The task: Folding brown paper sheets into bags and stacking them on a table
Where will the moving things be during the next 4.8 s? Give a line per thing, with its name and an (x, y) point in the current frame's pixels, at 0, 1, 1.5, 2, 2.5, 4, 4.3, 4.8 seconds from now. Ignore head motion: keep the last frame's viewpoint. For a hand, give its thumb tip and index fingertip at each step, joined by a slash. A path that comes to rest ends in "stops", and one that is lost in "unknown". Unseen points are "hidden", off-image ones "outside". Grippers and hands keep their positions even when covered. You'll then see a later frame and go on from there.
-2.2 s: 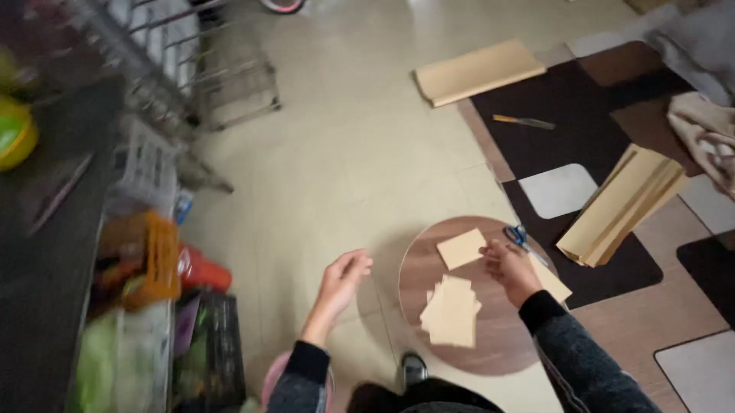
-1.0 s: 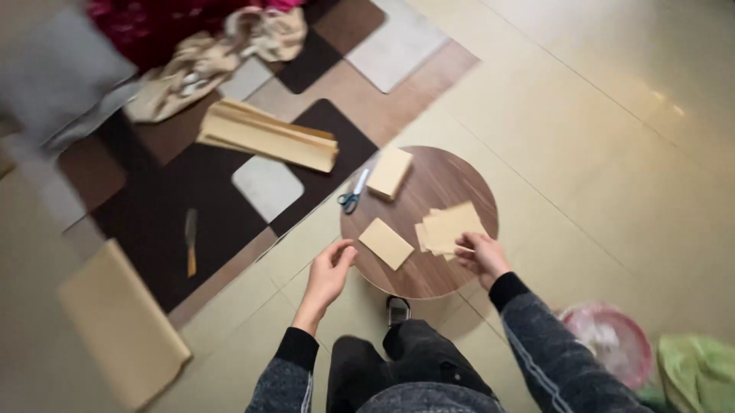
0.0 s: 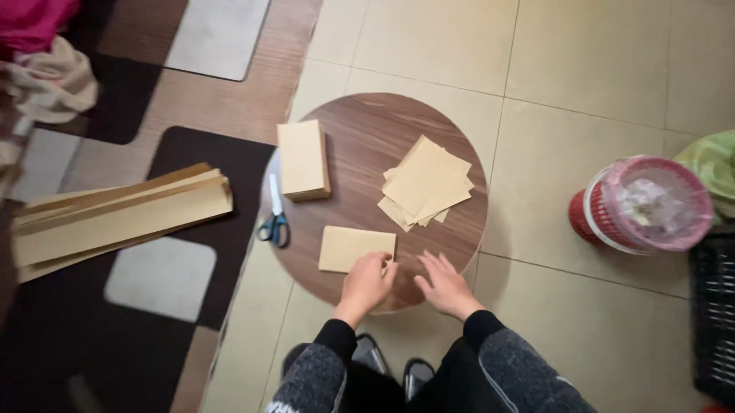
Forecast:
brown paper sheet: (425, 178) (423, 185) (423, 183) (346, 245) (352, 271) (357, 248) (358, 247) (377, 255)
thin stack of brown paper sheets: (356, 249) (356, 249) (356, 249) (356, 249) (356, 249) (356, 249) (356, 252) (376, 260)
left hand: (396, 264)/(391, 258) (404, 203)/(387, 194) (393, 195)/(388, 189) (325, 244)/(320, 234) (330, 257)/(327, 249) (320, 241)/(310, 231) (329, 236)/(313, 223) (351, 255)/(332, 242)
right hand: (415, 280)/(418, 258) (415, 260)/(419, 238) (423, 247)/(424, 232) (430, 252)/(446, 233) (386, 264)/(386, 266) (394, 240)/(397, 240) (398, 235)/(403, 235) (415, 240)/(420, 237)

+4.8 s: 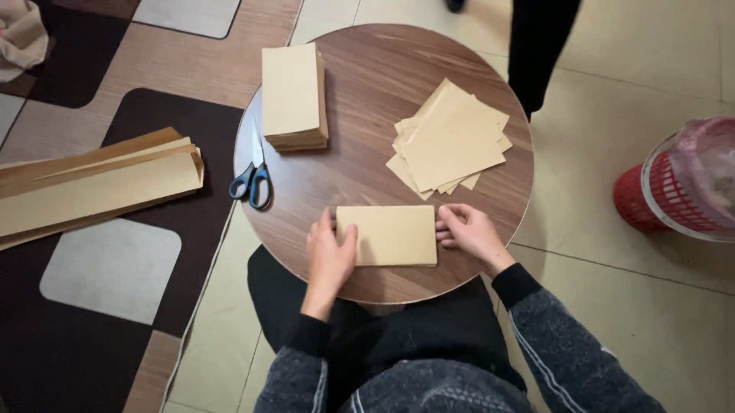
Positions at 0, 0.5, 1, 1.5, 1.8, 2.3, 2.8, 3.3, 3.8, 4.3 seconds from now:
brown paper sheet: (452, 138) (449, 136) (452, 146) (402, 196) (389, 233) (385, 231) (386, 231) (410, 217) stops
left hand: (353, 226)/(327, 211) (430, 172)/(404, 164) (431, 173)/(405, 155) (352, 203)/(353, 210) (346, 238)/(338, 241) (343, 239)/(334, 243) (350, 238)/(335, 245) (402, 178)/(392, 173) (430, 160)/(407, 132) (418, 132)/(420, 131)
right hand: (441, 207)/(445, 208) (473, 156)/(507, 136) (495, 144)/(499, 139) (450, 203)/(454, 198) (432, 236)/(438, 237) (428, 232)/(436, 238) (426, 234)/(439, 243) (482, 159)/(494, 151) (471, 149)/(500, 120) (475, 152)/(501, 122)

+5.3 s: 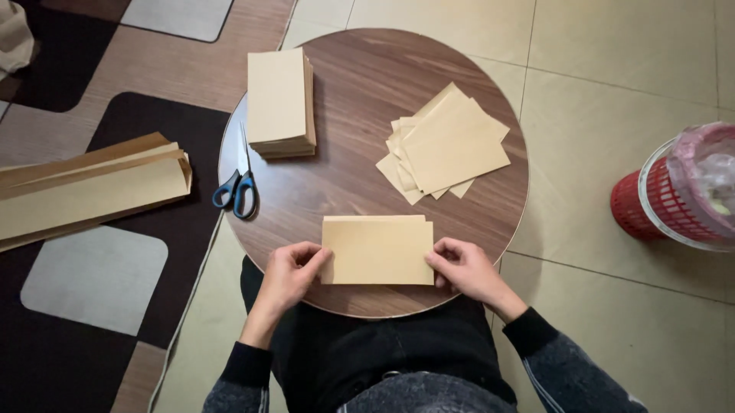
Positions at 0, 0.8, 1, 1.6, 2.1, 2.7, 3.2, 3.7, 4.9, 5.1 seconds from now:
brown paper sheet: (377, 252) (371, 246) (371, 245) (395, 235) (395, 235) (395, 235) (395, 235) hidden hidden hidden
brown paper sheet: (455, 145) (455, 145) (455, 145) (455, 145) (455, 151) (431, 172) (376, 259) (373, 249) (388, 241) (388, 241)
left hand: (329, 253)/(330, 255) (331, 248)/(322, 253) (332, 248)/(320, 254) (412, 188)/(411, 173) (427, 190)/(424, 177) (380, 181)/(375, 181) (331, 257)/(324, 261) (330, 248)/(322, 254) (374, 193)/(371, 193) (423, 159)/(409, 142)
right hand: (427, 256)/(429, 262) (418, 252)/(428, 256) (415, 252)/(431, 258) (482, 156)/(514, 137) (494, 143)/(505, 144) (482, 173)/(489, 166) (425, 256)/(429, 258) (423, 243)/(428, 248) (480, 173)/(487, 171) (477, 163)/(485, 153)

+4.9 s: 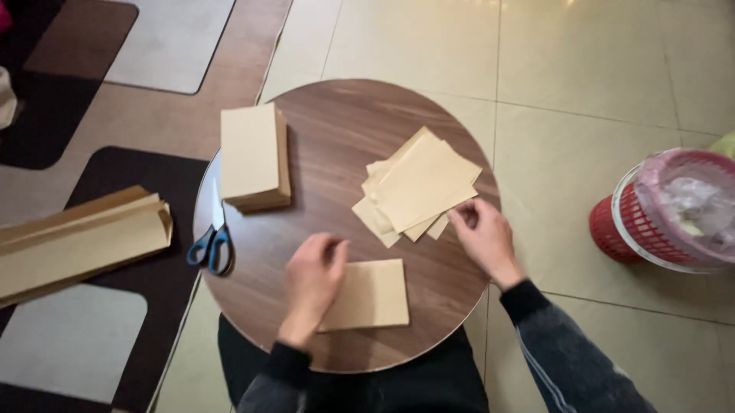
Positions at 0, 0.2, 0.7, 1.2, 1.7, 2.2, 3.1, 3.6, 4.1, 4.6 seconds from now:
brown paper sheet: (426, 184) (426, 184) (429, 175) (386, 231) (354, 329) (345, 301) (356, 290) stops
brown paper sheet: hidden hidden hidden (427, 185) (427, 185) (427, 185) (427, 185) (427, 185) (416, 198) (371, 312)
left hand: (345, 243)/(342, 243) (393, 204)/(380, 188) (381, 190)/(375, 184) (334, 222)/(328, 215) (307, 319)/(305, 329) (306, 292)/(298, 300) (294, 263)/(294, 277) (390, 208)/(374, 190) (380, 200)/(377, 190) (318, 311)/(318, 313)
right hand: (450, 214)/(457, 212) (448, 204)/(455, 193) (442, 223)/(448, 202) (438, 218)/(440, 200) (407, 314)/(413, 322) (399, 285)/(406, 290) (441, 249)/(447, 249) (442, 238)/(447, 218) (470, 209)/(500, 182) (416, 291)/(416, 292)

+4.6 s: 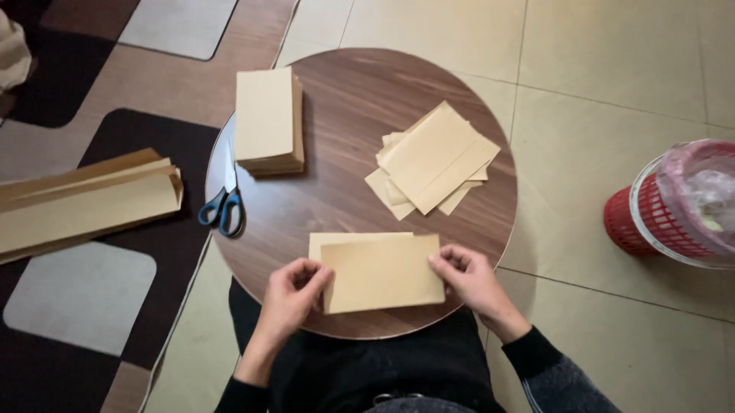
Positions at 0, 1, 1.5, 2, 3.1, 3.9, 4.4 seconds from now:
brown paper sheet: (382, 274) (358, 261) (365, 259) (365, 259) (365, 259) (365, 259) hidden
brown paper sheet: (439, 158) (439, 158) (439, 158) (439, 158) (380, 205) (368, 297) (361, 270)
left hand: (329, 271)/(328, 275) (317, 257)/(306, 264) (316, 256)/(304, 265) (402, 172)/(381, 155) (354, 188)/(360, 178) (321, 286)/(322, 286) (316, 264)/(307, 271)
right hand: (428, 258)/(428, 260) (405, 256)/(415, 262) (408, 253)/(422, 259) (426, 215)/(433, 190) (447, 181)/(463, 155) (403, 285)/(400, 283) (407, 263)/(412, 270)

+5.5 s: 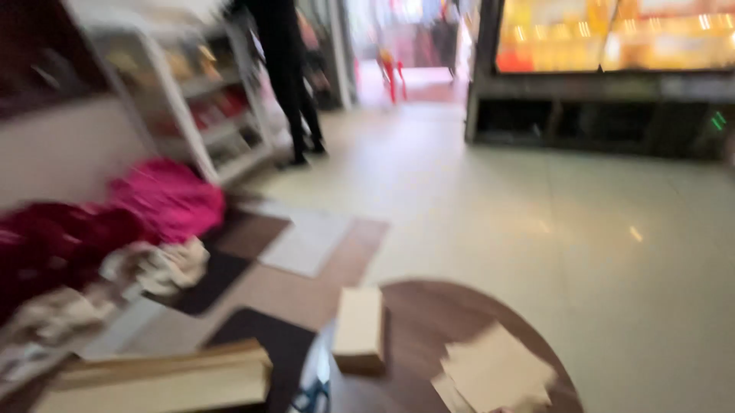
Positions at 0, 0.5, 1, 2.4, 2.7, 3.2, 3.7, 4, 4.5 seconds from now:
brown paper sheet: (501, 373) (501, 373) (501, 373) (501, 373) (500, 376) (507, 384) (515, 350) (486, 401) outside

